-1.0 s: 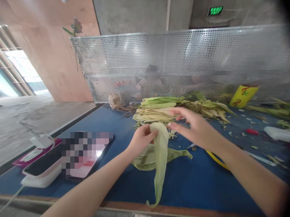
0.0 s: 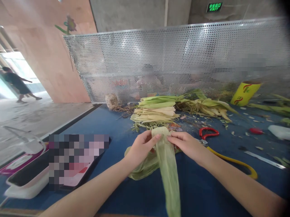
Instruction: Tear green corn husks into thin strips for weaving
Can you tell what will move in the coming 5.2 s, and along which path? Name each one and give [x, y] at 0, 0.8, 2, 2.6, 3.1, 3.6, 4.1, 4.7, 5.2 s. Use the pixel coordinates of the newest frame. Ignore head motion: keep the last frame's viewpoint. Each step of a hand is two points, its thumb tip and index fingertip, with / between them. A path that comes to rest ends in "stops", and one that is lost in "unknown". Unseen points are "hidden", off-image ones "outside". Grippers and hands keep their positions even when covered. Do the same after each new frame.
long narrow green corn husk: [168, 163] [169, 172] [173, 154] [174, 153] [175, 159] [175, 158] [167, 150] [163, 143] [169, 144]
left hand: [162, 135]/[160, 140] [164, 142]/[161, 148] [160, 139]/[158, 136] [158, 140]/[159, 140] [166, 143]/[159, 136] [165, 144]/[157, 134] [159, 136]/[151, 131] [157, 133]/[147, 126] [165, 141]/[153, 126]
right hand: [166, 137]/[167, 146] [165, 141]/[167, 148] [164, 136]/[164, 131] [165, 138]/[165, 143] [163, 142]/[164, 143] [167, 134]/[170, 136] [166, 139]/[167, 137] [166, 140]/[166, 139] [168, 135]/[170, 133]

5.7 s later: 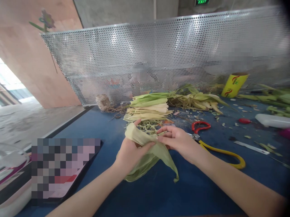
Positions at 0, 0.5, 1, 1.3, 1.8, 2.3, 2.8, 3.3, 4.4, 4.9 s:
long narrow green corn husk: [154, 145] [152, 143] [146, 142] [135, 152] [119, 126] [123, 123] [143, 153] [154, 161] [160, 171] [160, 168]
left hand: [154, 142]/[140, 120] [149, 141]/[142, 122] [150, 140]/[135, 119] [152, 142]/[135, 121] [134, 122]/[119, 109] [127, 117]/[121, 119] [154, 134]/[156, 150] [156, 134]/[154, 137] [158, 143]/[157, 152] [154, 139]/[152, 144]
right hand: [156, 137]/[157, 134] [157, 132]/[160, 130] [158, 136]/[161, 131] [161, 129]/[165, 128] [186, 107]/[187, 106] [174, 130]/[162, 119] [157, 130]/[153, 120] [160, 128]/[163, 130] [160, 137]/[164, 144] [156, 136]/[160, 143]

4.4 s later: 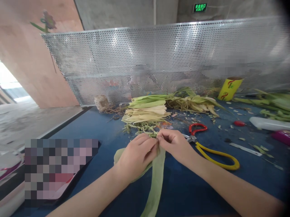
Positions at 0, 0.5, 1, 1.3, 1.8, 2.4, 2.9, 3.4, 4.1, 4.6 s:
long narrow green corn husk: [157, 172] [157, 169] [155, 166] [163, 167] [162, 156] [165, 154] [168, 152] [165, 147] [154, 137] [147, 144]
left hand: [155, 144]/[155, 153] [151, 140]/[150, 145] [148, 136]/[146, 140] [153, 141]/[150, 140] [156, 145]/[154, 137] [153, 141]/[153, 138] [150, 141]/[152, 144] [153, 140]/[153, 142] [151, 135]/[148, 132] [152, 150]/[153, 147]
right hand: [157, 139]/[161, 146] [154, 137]/[157, 145] [152, 143]/[155, 141] [154, 141]/[157, 141] [157, 134]/[158, 135] [156, 140]/[157, 143] [156, 139]/[157, 140] [157, 135]/[158, 137] [157, 141]/[158, 139] [159, 133]/[162, 134]

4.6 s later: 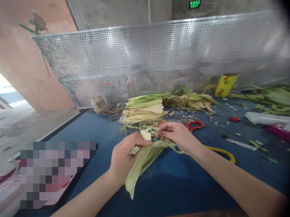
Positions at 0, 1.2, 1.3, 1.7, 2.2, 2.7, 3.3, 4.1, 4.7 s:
long narrow green corn husk: [144, 145] [153, 139] [153, 139] [151, 137] [150, 155] [146, 163] stops
wide green corn husk: [146, 158] [146, 158] [146, 158] [146, 158] [127, 149] [114, 130] [105, 117] [90, 117] [88, 118]
left hand: [148, 150]/[149, 147] [149, 136]/[147, 140] [148, 136]/[146, 139] [140, 149]/[141, 138] [114, 136]/[113, 139] [89, 117]/[90, 120] [78, 114]/[79, 116] [68, 114]/[72, 116] [67, 113]/[71, 115]
right hand: [155, 133]/[159, 133] [156, 135]/[158, 143] [156, 138]/[158, 143] [159, 142]/[160, 141] [161, 148]/[163, 150] [158, 142]/[139, 141] [158, 168]/[146, 148] [146, 141]/[143, 141] [141, 122]/[141, 119]

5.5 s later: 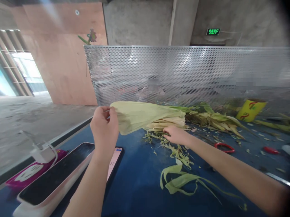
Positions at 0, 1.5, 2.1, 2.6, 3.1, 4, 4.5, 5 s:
wide green corn husk: [137, 115] [137, 114] [141, 116] [144, 118] [145, 119] [199, 164] [201, 168] [204, 181]
left hand: [114, 109]/[114, 110] [112, 110]/[111, 108] [117, 111]/[117, 111] [121, 112]/[121, 112] [123, 112]/[123, 113] [172, 131]/[169, 133] [178, 137]/[176, 143] [187, 143]/[180, 153]
right hand: [164, 135]/[163, 133] [171, 129]/[170, 126] [175, 129]/[174, 128] [171, 136]/[171, 134] [170, 136]/[168, 134] [183, 148]/[178, 147] [197, 150]/[183, 137] [193, 147]/[184, 142]

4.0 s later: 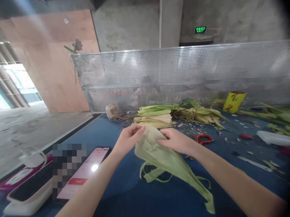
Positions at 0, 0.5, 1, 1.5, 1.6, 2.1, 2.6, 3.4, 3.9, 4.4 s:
wide green corn husk: [163, 156] [167, 158] [167, 168] [178, 173] [178, 173] [176, 172] [174, 173] [168, 162] [193, 120] [172, 132]
pale green corn husk strip: hidden hidden hidden hidden hidden hidden hidden hidden [117, 131] [154, 140]
left hand: [145, 130]/[146, 131] [152, 134]/[150, 139] [159, 139]/[154, 148] [164, 145]/[159, 155] [163, 145]/[159, 154] [161, 147]/[160, 154] [164, 147]/[162, 158] [158, 142]/[155, 137] [134, 128]/[128, 128] [152, 129]/[154, 135]
right hand: [157, 144]/[154, 143] [170, 144]/[160, 134] [163, 142]/[160, 139] [163, 145]/[163, 149] [163, 145]/[163, 149] [165, 146]/[164, 151] [165, 146]/[166, 153] [171, 142]/[167, 138] [196, 119]/[198, 116] [181, 121]/[184, 113]

